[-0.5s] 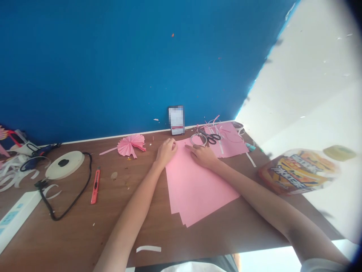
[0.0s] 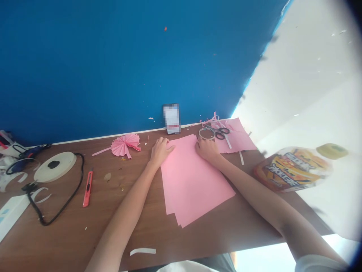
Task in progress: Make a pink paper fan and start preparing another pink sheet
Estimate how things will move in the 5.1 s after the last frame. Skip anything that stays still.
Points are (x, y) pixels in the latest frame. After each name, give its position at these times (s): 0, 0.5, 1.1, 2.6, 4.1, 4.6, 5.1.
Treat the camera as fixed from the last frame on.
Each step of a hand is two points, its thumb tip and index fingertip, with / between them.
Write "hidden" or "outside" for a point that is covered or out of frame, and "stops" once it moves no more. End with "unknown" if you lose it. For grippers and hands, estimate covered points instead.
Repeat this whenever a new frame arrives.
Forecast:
large pink paper sheet: (195, 178) (195, 178) (196, 181) (192, 178) (191, 175) (190, 171) (182, 162)
left hand: (175, 146)/(170, 144) (175, 147)/(172, 145) (168, 148)/(174, 147) (175, 141)/(172, 143) (170, 141)/(170, 143) (164, 137)/(165, 139) (163, 137)/(164, 139)
right hand: (199, 143)/(199, 139) (201, 143)/(199, 139) (190, 147)/(188, 139) (193, 147)/(190, 143) (199, 139)/(198, 135) (205, 148)/(192, 144) (197, 151)/(189, 153)

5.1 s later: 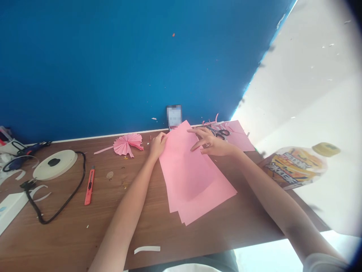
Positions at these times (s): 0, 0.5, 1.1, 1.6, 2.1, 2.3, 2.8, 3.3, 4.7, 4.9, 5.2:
large pink paper sheet: (187, 159) (188, 159) (190, 162) (186, 149) (187, 140) (194, 161) (188, 166) (189, 152) (182, 159) stops
left hand: (166, 136)/(167, 138) (167, 137)/(168, 139) (168, 138)/(168, 140) (162, 134)/(163, 136) (170, 137)/(170, 139) (171, 138)/(171, 140) (173, 141)/(173, 142) (176, 144)/(175, 144) (174, 150)/(175, 149) (180, 151)/(180, 148) (179, 150)/(181, 146)
right hand: (200, 150)/(192, 151) (203, 154)/(197, 157) (215, 157)/(201, 163) (205, 142)/(198, 146) (209, 130)/(207, 130) (215, 153)/(210, 155) (205, 158)/(202, 159) (198, 140)/(200, 140) (193, 146)/(192, 143) (194, 146)/(192, 142) (195, 143)/(194, 143)

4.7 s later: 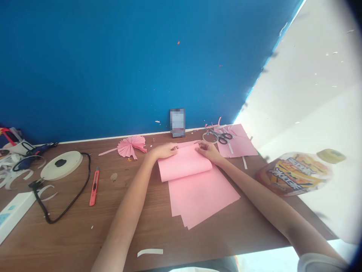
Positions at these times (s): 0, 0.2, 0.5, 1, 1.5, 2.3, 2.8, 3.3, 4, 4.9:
left hand: (177, 153)/(178, 152) (183, 154)/(183, 151) (182, 154)/(184, 149) (182, 152)/(186, 147) (185, 153)/(187, 148) (183, 154)/(178, 156) stops
right hand: (196, 149)/(195, 146) (197, 149)/(195, 146) (198, 147)/(197, 147) (199, 147)/(197, 146) (200, 145)/(199, 145) (202, 144)/(202, 143) (202, 144)/(202, 143) (202, 143)/(203, 143) (204, 143)/(202, 140) (185, 166)/(190, 169)

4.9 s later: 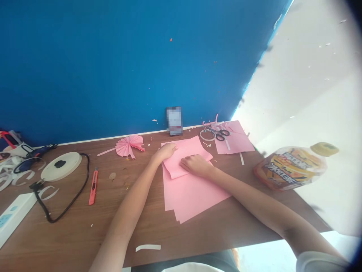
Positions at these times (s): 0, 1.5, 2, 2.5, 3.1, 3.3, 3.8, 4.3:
left hand: (178, 147)/(174, 153) (176, 148)/(173, 153) (188, 159)/(186, 158) (192, 172)/(186, 173) (185, 175)/(178, 174) (181, 177)/(174, 174) (170, 182)/(165, 174) (194, 175)/(186, 170)
right hand: (183, 163)/(187, 166) (193, 150)/(194, 153) stops

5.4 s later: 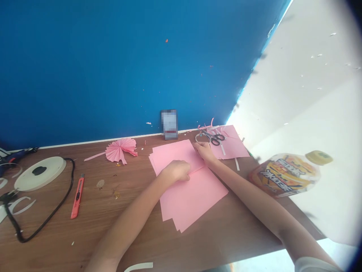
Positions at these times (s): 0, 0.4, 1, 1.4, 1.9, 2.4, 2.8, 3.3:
large pink paper sheet: (177, 157) (178, 157) (178, 156) (174, 157) (175, 174) (173, 166) (179, 163) (168, 160)
left hand: (185, 176)/(183, 177) (193, 179)/(185, 174) (187, 173)/(185, 175) (178, 162)/(175, 163) (182, 170)/(179, 167) (174, 152)/(171, 146) (171, 151)/(173, 144) (170, 147)/(170, 141)
right hand: (195, 144)/(200, 150) (198, 141)/(204, 146) (197, 141)/(202, 147) (194, 144)/(197, 145) (192, 152)/(192, 150) (192, 150)/(191, 145) (198, 141)/(197, 140) (216, 140)/(214, 136)

